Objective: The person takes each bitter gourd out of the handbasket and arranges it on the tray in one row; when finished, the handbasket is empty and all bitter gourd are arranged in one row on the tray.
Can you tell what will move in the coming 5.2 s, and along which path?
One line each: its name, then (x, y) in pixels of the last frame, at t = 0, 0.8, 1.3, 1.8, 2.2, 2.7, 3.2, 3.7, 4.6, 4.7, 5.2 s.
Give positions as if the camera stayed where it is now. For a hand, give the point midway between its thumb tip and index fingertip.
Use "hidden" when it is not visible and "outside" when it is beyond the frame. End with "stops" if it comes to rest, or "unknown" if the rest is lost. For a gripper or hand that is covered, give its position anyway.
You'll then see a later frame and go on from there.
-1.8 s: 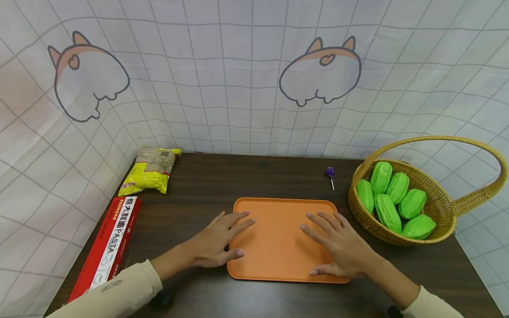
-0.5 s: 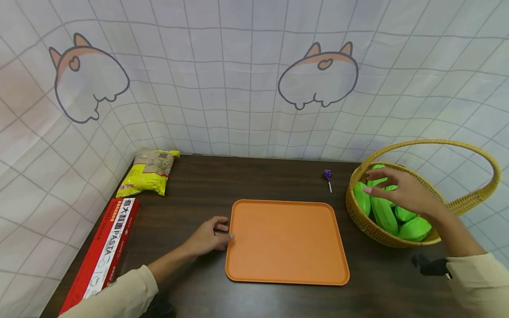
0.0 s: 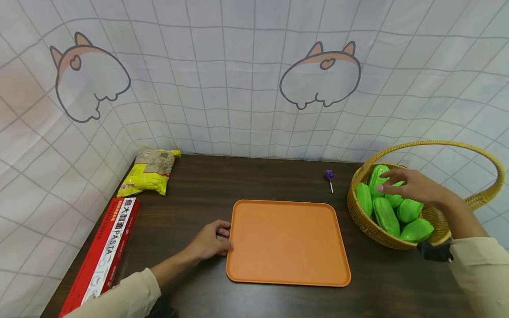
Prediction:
green bitter gourd: (387, 216) (386, 216) (386, 216) (386, 215) (384, 211) (387, 200) (383, 201) (369, 204) (325, 222) (318, 224) (300, 227)
right hand: (374, 182) (374, 196) (373, 200) (373, 199) (373, 192) (379, 180) (379, 181) (366, 184) (321, 200) (315, 201) (298, 204)

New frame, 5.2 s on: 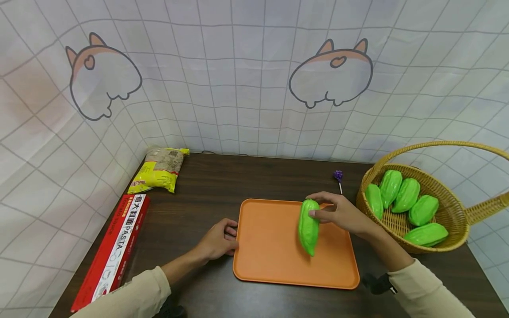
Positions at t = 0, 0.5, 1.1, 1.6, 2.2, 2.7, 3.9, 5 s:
green bitter gourd: (309, 227) (292, 226) (274, 223) (260, 219) (252, 217) (247, 216) stops
right hand: (306, 204) (290, 202) (271, 200) (260, 197) (251, 197) (249, 199) (262, 195) (312, 195)

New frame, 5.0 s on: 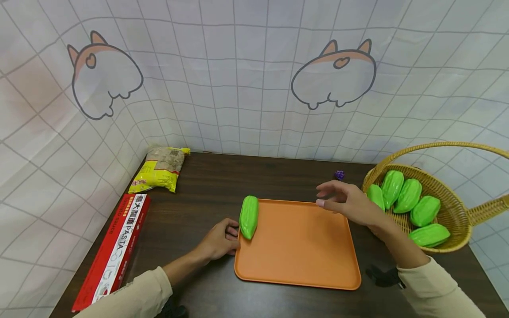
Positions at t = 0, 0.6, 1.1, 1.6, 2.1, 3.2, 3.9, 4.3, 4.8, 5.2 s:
green bitter gourd: (376, 197) (376, 197) (376, 197) (376, 197) (376, 197) (379, 201) (382, 205) (382, 205) (383, 208) (387, 213)
right hand: (314, 195) (359, 191) (379, 180) (374, 180) (371, 185) (367, 187) (365, 190) (365, 190) (364, 193) (364, 197)

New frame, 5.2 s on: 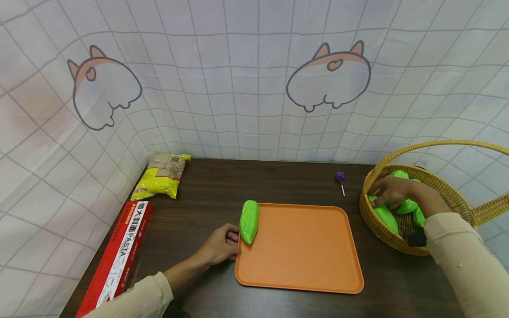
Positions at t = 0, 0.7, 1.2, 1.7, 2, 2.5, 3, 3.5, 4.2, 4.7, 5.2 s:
green bitter gourd: (385, 215) (385, 214) (385, 210) (386, 202) (388, 198) (390, 196) (390, 197) (389, 205) (369, 217) (347, 224) (328, 228)
right hand: (364, 198) (365, 197) (367, 191) (373, 181) (377, 177) (382, 174) (384, 175) (383, 182) (362, 194) (342, 202) (325, 207)

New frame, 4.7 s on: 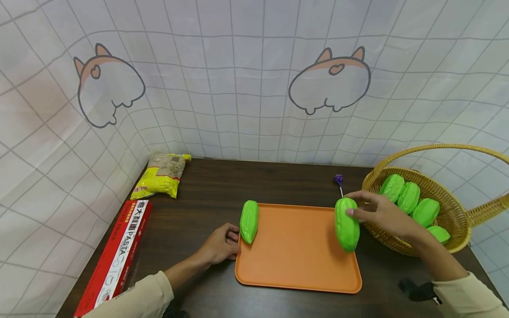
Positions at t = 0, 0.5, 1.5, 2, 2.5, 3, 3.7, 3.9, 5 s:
green bitter gourd: (347, 224) (328, 228) (301, 229) (288, 228) (282, 225) (274, 223) (267, 223) stops
right hand: (342, 203) (325, 207) (300, 208) (286, 207) (280, 204) (274, 202) (268, 203) (269, 204) (272, 200)

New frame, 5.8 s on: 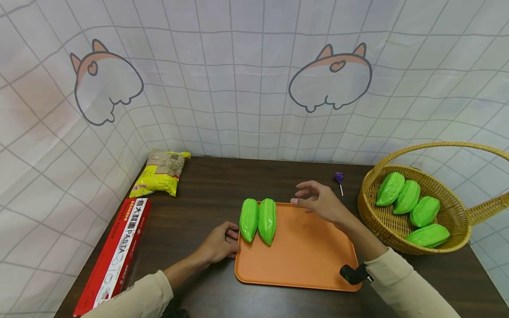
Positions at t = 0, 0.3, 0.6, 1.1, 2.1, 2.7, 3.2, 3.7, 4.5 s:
green bitter gourd: (390, 188) (390, 188) (390, 188) (390, 188) (390, 188) (388, 189) (386, 194) (385, 199) (383, 201)
right hand: (292, 193) (307, 195) (320, 196) (347, 199) (387, 174) (389, 175) (381, 179) (374, 184) (369, 188)

